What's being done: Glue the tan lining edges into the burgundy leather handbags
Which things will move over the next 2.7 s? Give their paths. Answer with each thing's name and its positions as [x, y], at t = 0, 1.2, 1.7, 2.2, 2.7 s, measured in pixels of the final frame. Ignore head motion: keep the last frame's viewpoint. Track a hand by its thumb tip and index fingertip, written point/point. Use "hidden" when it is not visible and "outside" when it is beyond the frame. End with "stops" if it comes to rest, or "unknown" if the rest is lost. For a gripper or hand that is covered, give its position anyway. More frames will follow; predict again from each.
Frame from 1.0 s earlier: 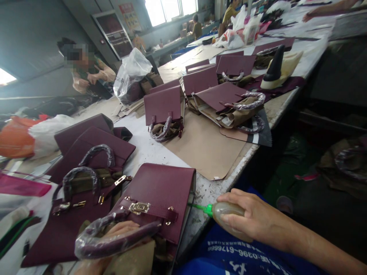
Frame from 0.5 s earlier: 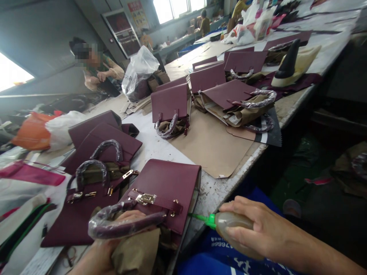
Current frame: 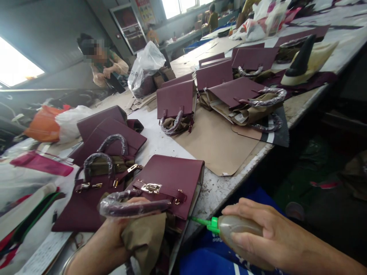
glue squeeze bottle with green nozzle: [241, 235] [236, 250] [236, 263] [234, 257] [231, 199]
left hand: [147, 235]/[155, 207] [152, 228]/[165, 214] [154, 228]/[164, 216] [154, 228]/[162, 205] [150, 228]/[156, 209]
right hand: [237, 232]/[222, 216] [229, 261]/[212, 239] [231, 270]/[212, 241] [229, 255]/[213, 237] [227, 199]/[220, 190]

